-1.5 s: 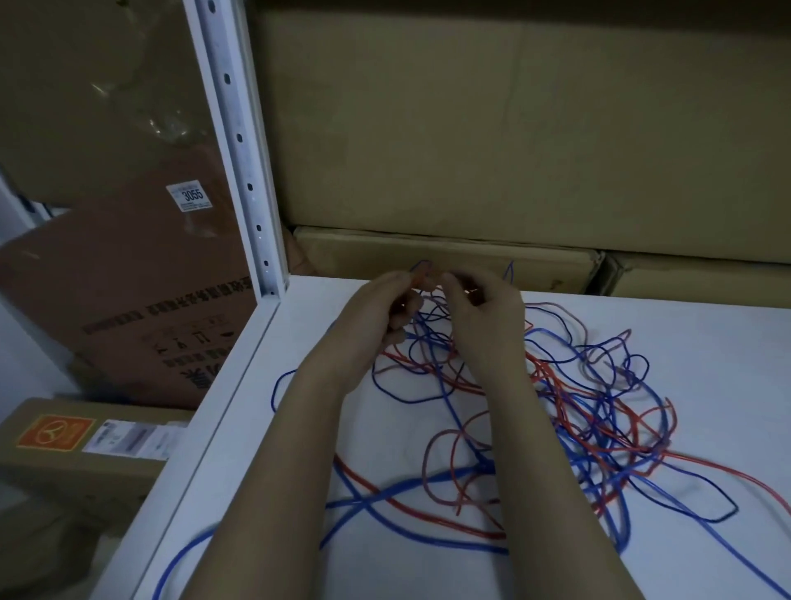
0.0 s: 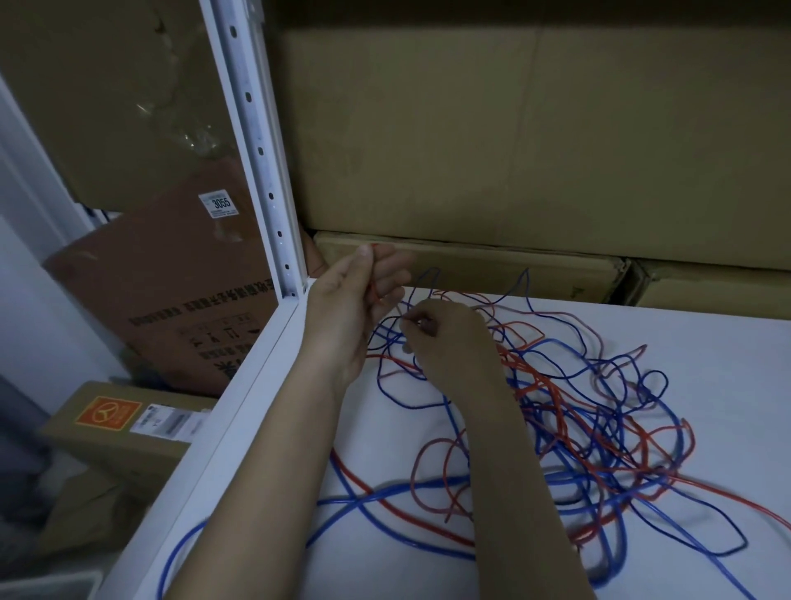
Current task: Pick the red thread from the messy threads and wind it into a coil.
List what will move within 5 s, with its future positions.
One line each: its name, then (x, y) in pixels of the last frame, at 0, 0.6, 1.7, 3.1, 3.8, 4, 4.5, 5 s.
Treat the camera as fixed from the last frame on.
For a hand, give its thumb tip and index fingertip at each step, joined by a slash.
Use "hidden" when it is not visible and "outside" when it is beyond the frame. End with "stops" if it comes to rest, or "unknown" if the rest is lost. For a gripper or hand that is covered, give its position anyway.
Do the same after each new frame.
thin red thread: (374, 275) (371, 266) (376, 259) (416, 301) (408, 286) (418, 301) (415, 298) (402, 289)
left hand: (366, 245)/(395, 247) (370, 270)/(388, 267) (379, 259)/(407, 261) (414, 263)/(430, 308) (406, 268)/(423, 295) (416, 270)/(419, 319) (410, 275)/(413, 318) (392, 269)/(386, 310)
right hand: (407, 315)/(400, 319) (387, 332)/(388, 340) (390, 337)/(384, 360) (412, 304)/(402, 333) (415, 293)/(406, 301) (419, 293)/(441, 289) (438, 268)/(442, 296) (429, 277)/(418, 307)

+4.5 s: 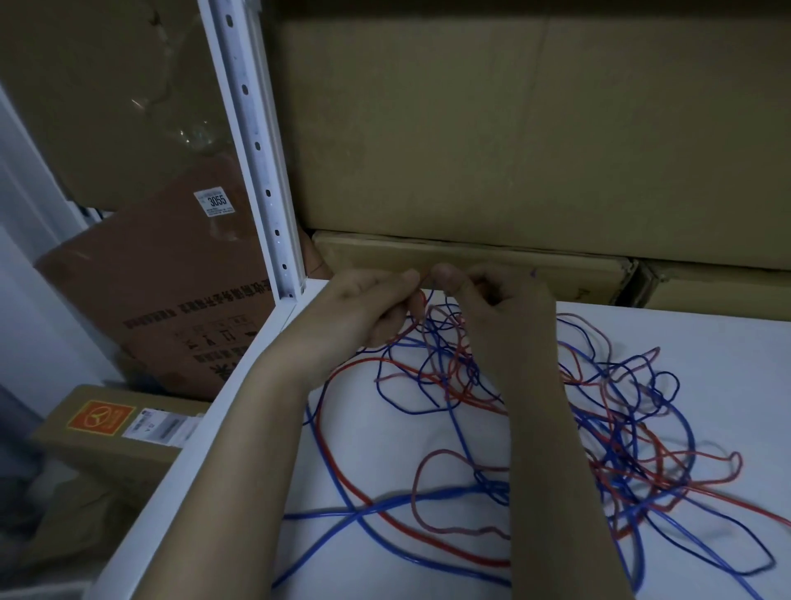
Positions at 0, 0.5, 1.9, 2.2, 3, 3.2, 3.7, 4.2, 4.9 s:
thin red thread: (418, 297) (404, 287) (474, 320) (396, 279) (377, 332) (382, 339) (455, 382) (404, 284) (388, 266)
left hand: (413, 272)/(416, 318) (394, 267)/(388, 310) (445, 295)/(462, 355) (409, 274)/(441, 297) (372, 307)/(406, 305) (387, 335)/(405, 327) (454, 347)/(436, 403) (396, 259)/(435, 258) (398, 264)/(406, 279)
right hand: (443, 266)/(446, 295) (432, 276)/(421, 307) (513, 289)/(505, 302) (418, 391)/(405, 426) (433, 372)/(413, 389) (425, 447)/(422, 462) (461, 365)/(456, 361) (444, 282)/(429, 293) (430, 312)/(409, 307)

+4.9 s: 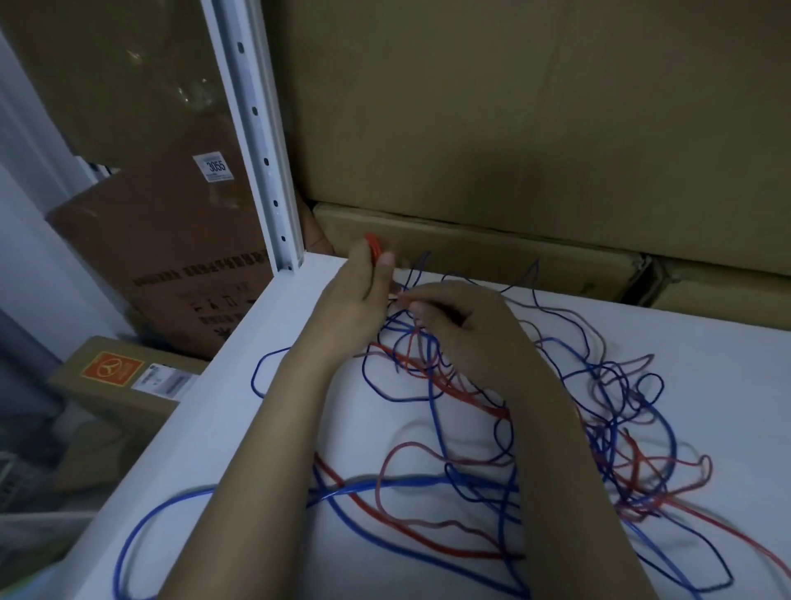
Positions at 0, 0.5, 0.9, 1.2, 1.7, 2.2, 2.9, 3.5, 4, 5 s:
thin red thread: (377, 252) (420, 256) (407, 243) (431, 262) (439, 305) (465, 320) (382, 301) (453, 405) (352, 343) (399, 381)
left hand: (388, 250)/(396, 266) (412, 225)/(436, 274) (410, 237)/(436, 226) (442, 267)/(443, 276) (454, 325)/(434, 326) (491, 302)/(472, 370) (380, 259)/(422, 268) (457, 359)/(479, 499) (349, 310)/(386, 310) (374, 315)/(395, 404)
right hand: (416, 303)/(395, 296) (440, 268)/(424, 276) (406, 330)/(394, 328) (439, 304)/(428, 305) (477, 320)/(468, 318) (480, 286)/(471, 279) (415, 423)/(409, 448) (459, 366)/(457, 378) (363, 443)/(369, 475) (448, 367)/(417, 378)

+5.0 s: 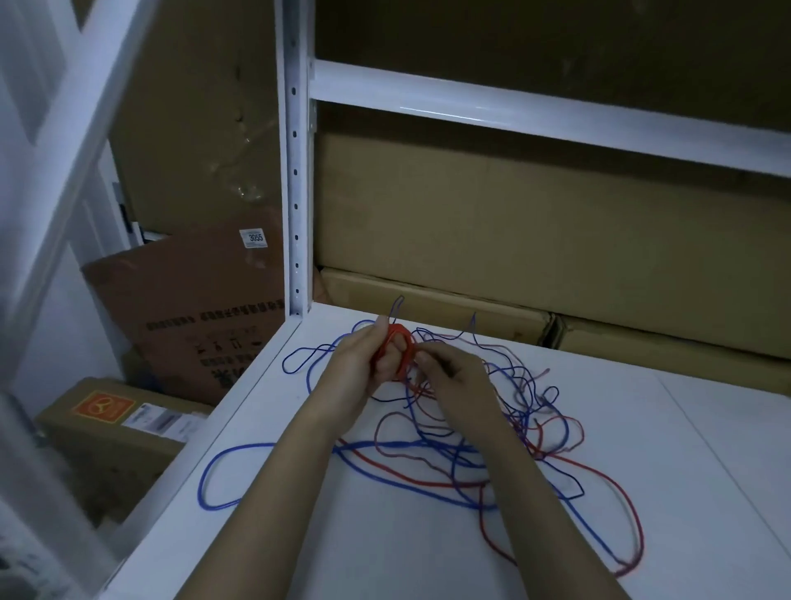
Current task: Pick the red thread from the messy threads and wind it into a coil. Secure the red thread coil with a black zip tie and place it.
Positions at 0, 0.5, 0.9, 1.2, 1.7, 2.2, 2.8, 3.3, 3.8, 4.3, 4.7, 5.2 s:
thin red thread: (395, 351) (377, 362) (403, 398) (467, 464) outside outside outside outside outside outside outside outside
left hand: (385, 316)/(396, 353) (368, 333)/(383, 360) (395, 370)/(406, 394) (476, 432)/(465, 443) (726, 569)/(725, 574) outside outside outside outside outside outside outside
right hand: (420, 350)/(404, 353) (392, 355)/(375, 360) (421, 391)/(407, 396) (483, 449)/(478, 449) outside/(730, 586) outside outside outside outside outside outside outside

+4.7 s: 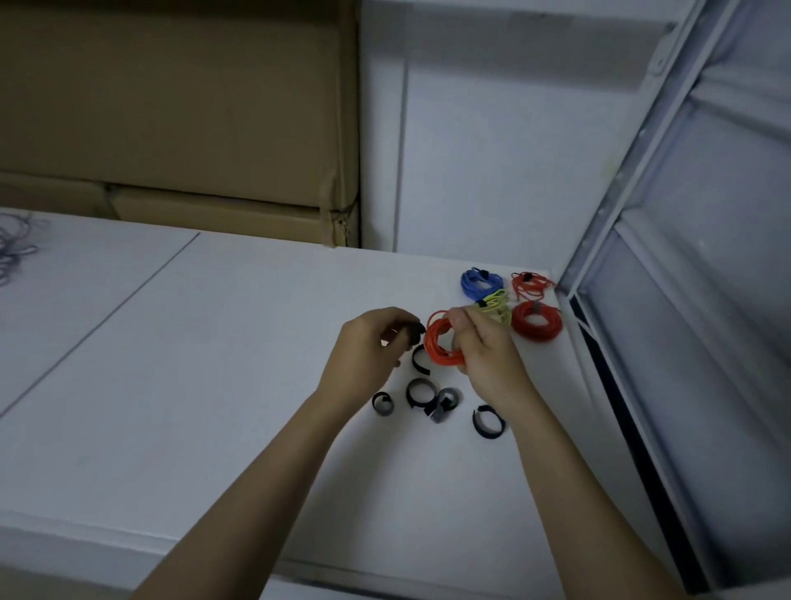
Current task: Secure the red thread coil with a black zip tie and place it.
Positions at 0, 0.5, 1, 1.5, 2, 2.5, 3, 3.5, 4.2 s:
thin red thread: (446, 340) (428, 332) (430, 337) (421, 335) (421, 323) (410, 321) (409, 325) (409, 308) (412, 311)
black cable tie: (417, 330) (400, 326) (412, 297) (403, 297) (422, 301) (415, 286) (414, 289) (411, 273) (408, 280)
left hand: (404, 328)/(420, 326) (394, 328)/(410, 333) (412, 294)/(409, 314) (407, 290)/(410, 303) (410, 296)/(426, 290) (405, 297)/(422, 281) (404, 293)/(404, 277) (401, 280)/(400, 270) (405, 298)/(416, 271)
right hand: (451, 307)/(443, 333) (437, 300)/(413, 310) (435, 306)/(417, 316) (423, 302)/(418, 324) (437, 299)/(425, 313) (425, 295)/(419, 270) (425, 289)/(412, 283) (417, 294)/(406, 276) (425, 291)/(414, 276)

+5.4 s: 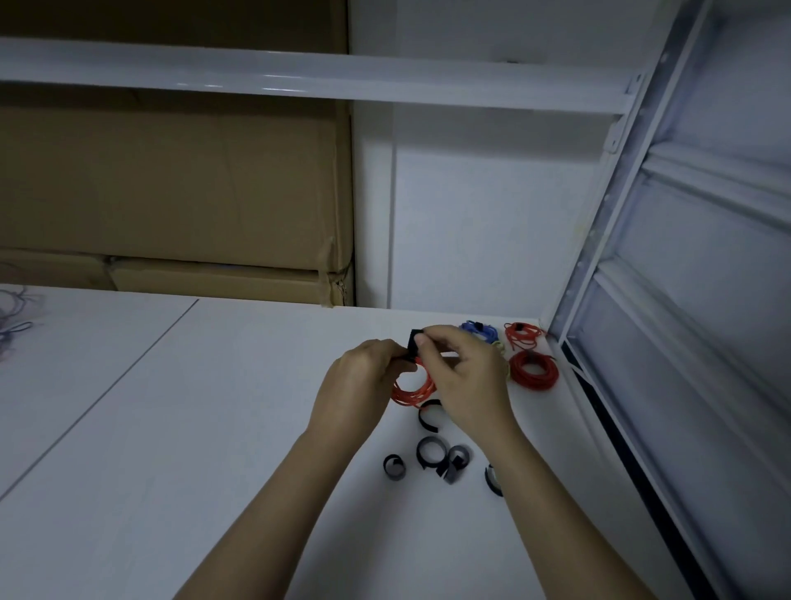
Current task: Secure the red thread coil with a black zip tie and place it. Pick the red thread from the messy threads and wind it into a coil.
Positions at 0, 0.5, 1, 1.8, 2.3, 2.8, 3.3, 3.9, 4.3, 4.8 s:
thin red thread: (413, 381) (415, 376) (417, 367) (417, 367) (426, 373) (512, 380) (544, 410) (538, 415) (534, 419) hidden
black cable tie: (414, 344) (416, 353) (414, 351) (413, 345) (421, 348) (504, 362) (511, 377) (520, 396) (525, 409) hidden
left hand: (401, 357)/(411, 351) (417, 358)/(409, 359) (403, 340)/(414, 347) (419, 353)/(401, 332) (426, 354)/(420, 358) (478, 370)/(463, 360) (442, 371)/(439, 371) (413, 372)/(410, 370) (146, 389)/(131, 379) outside
right hand: (421, 337)/(413, 336) (428, 347)/(413, 348) (432, 336)/(413, 334) (425, 339)/(427, 306) (437, 350)/(437, 336) (530, 373)/(518, 360) (538, 399)/(548, 393) (527, 378)/(530, 361) (261, 366)/(259, 343) outside

